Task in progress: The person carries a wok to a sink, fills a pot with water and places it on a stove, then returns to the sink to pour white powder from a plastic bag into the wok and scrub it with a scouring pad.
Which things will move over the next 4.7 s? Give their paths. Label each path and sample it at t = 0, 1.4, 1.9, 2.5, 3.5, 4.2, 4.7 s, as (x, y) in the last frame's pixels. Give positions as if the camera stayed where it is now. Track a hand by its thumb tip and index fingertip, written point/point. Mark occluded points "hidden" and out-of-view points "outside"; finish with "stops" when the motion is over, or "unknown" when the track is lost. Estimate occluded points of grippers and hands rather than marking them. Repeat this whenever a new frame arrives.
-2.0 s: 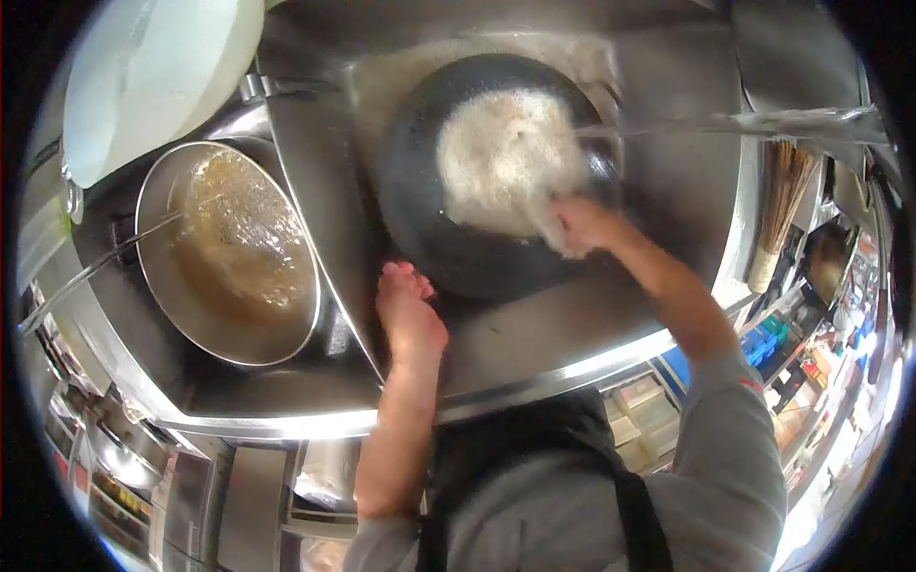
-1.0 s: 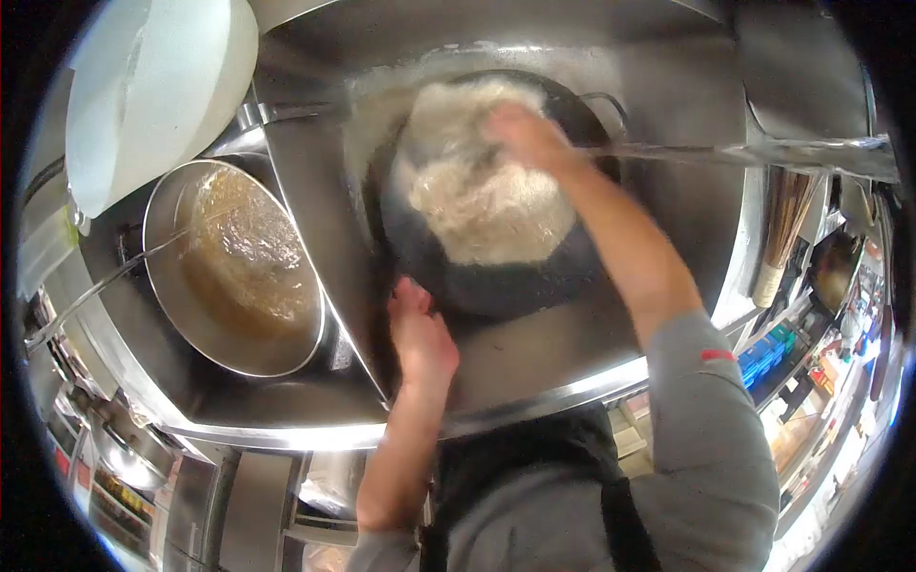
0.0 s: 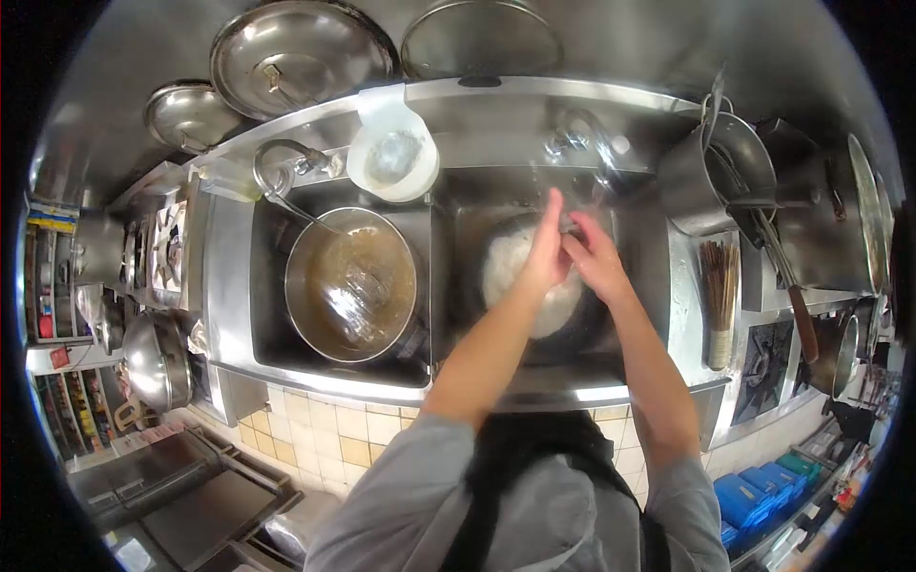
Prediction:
gray scouring pad: (570, 229) (569, 216) (579, 235) (604, 229) (613, 213) (531, 275) (538, 271)
left hand: (556, 195)/(583, 213) (576, 259)/(572, 232) (578, 181)/(596, 202) (613, 217)/(610, 218) (624, 226)/(623, 210) (545, 275)/(524, 276) (550, 273)/(525, 270)
right hand: (568, 241)/(568, 218) (588, 190)/(571, 189) (588, 229)/(591, 212) (597, 363)/(601, 351) (592, 367)/(594, 363) stops

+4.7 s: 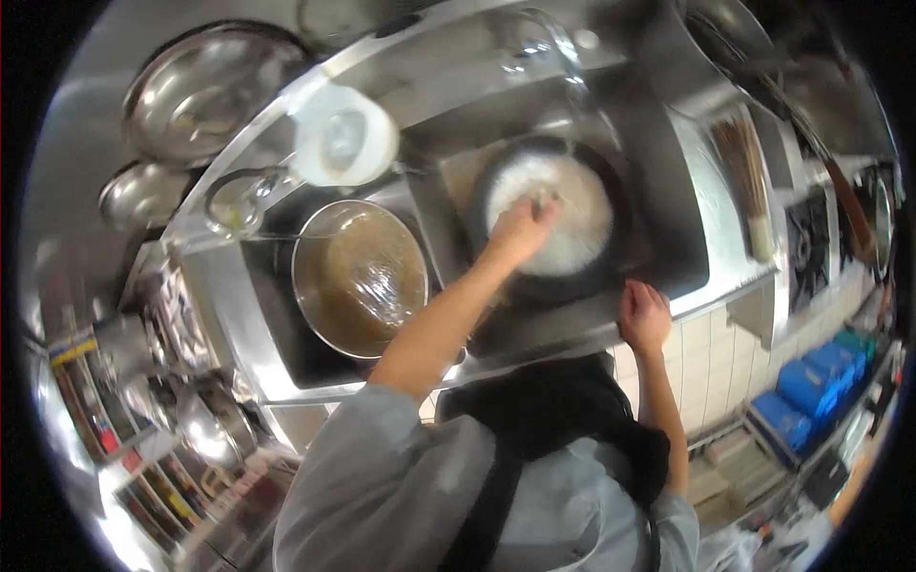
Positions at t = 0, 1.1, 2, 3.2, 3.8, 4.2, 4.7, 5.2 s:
black wok: (548, 217) (551, 219) (561, 176) (550, 210) stops
gray scouring pad: (541, 203) hidden hidden hidden hidden hidden (348, 112) (335, 94)
left hand: (554, 202)/(527, 206) (489, 248)/(479, 262) (613, 124)/(589, 127) (469, 204)/(475, 202) (476, 196)/(468, 184) (559, 173)/(566, 166) (349, 112)/(342, 98) (339, 84)/(328, 84)
right hand: (631, 291)/(631, 285) (627, 289)/(628, 285) (630, 292)/(632, 288) (549, 98)/(541, 95) (599, 214)/(597, 205) (625, 296)/(625, 286) (626, 290)/(626, 283) (625, 289)/(626, 282)

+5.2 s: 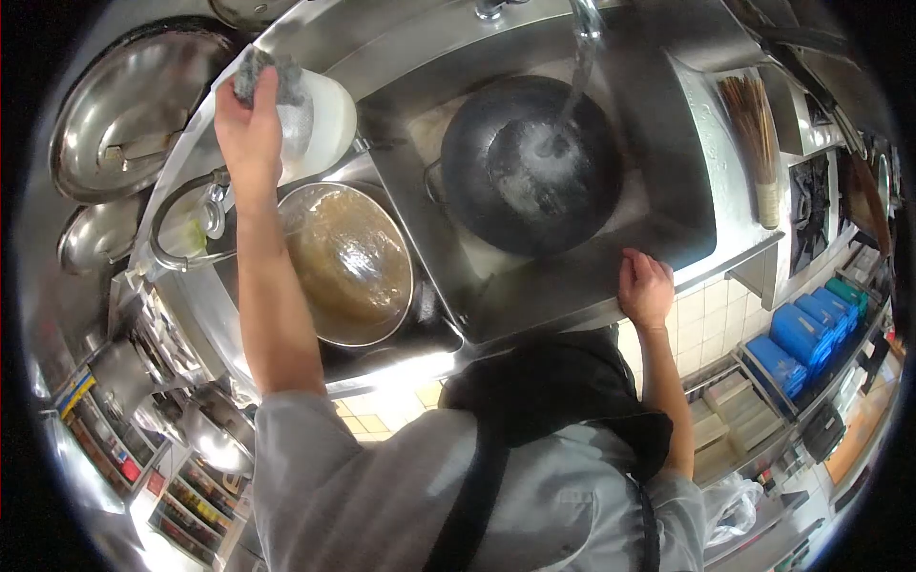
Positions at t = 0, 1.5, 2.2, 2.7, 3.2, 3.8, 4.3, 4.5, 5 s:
gray scouring pad: (268, 79) (508, 174) (511, 94) (530, 176) (579, 106) (582, 89) (559, 126) (549, 167) (478, 146)
left hand: (269, 68)/(259, 68) (514, 183)/(512, 182) (527, 112)/(528, 108) (545, 184)/(544, 173) (618, 102)/(607, 91) (622, 65)/(616, 60) (600, 126)/(590, 124) (578, 180)/(569, 175) (584, 194)/(559, 195)

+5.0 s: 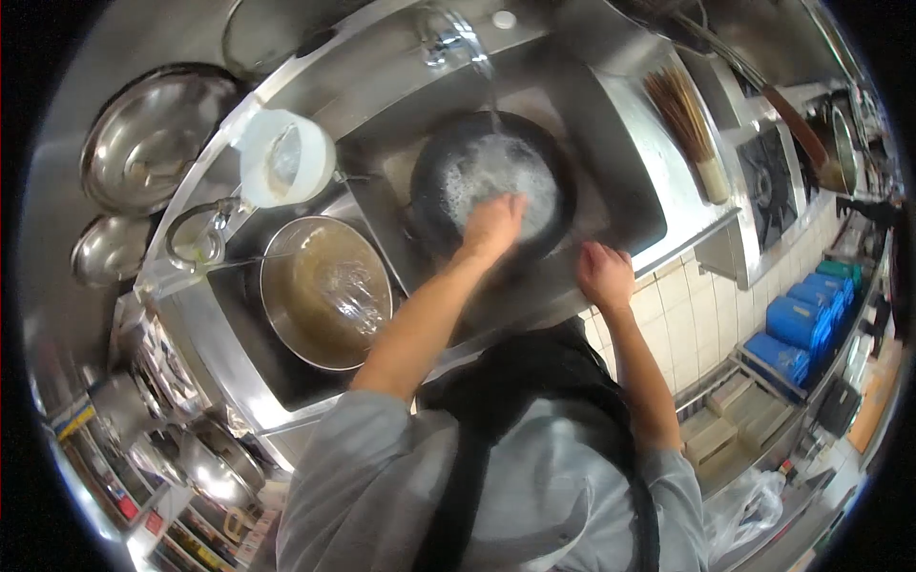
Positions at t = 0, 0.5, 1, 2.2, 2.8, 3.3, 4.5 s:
black wok: (492, 190) (492, 190) (492, 190) (508, 186) (518, 157) (510, 193) (527, 203)
gray scouring pad: (437, 171) (359, 159) (280, 151) stops
left hand: (526, 197)/(509, 204) (277, 89)/(273, 101) (413, 216)/(407, 212) (449, 135)/(447, 135) (508, 109)/(502, 101) (530, 93)/(527, 90) (402, 146)/(409, 148)
right hand: (589, 253)/(589, 249) (585, 254)/(584, 249) (583, 253)/(583, 248) (445, 85)/(443, 83) (509, 98)/(508, 81) (520, 157)/(527, 144) (668, 203)/(660, 199)

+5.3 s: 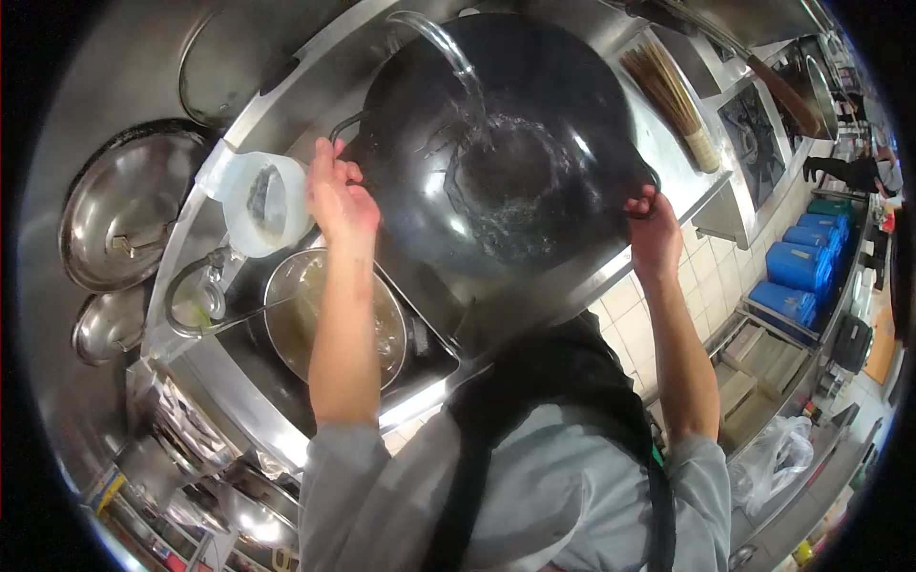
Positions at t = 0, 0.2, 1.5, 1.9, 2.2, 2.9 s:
black wok: (495, 147) (516, 147) (460, 190) (446, 123) (442, 189) (419, 169)
left hand: (320, 142)/(334, 143) (341, 143)/(353, 144) (329, 124)/(333, 121) (458, 165)/(454, 151) (415, 127)/(426, 143) (484, 81)/(490, 100)
right hand: (661, 195)/(646, 191) (686, 199)/(670, 192) (589, 230)/(586, 225) (520, 126)/(516, 122) (442, 110)/(448, 111) (485, 130)/(479, 106)

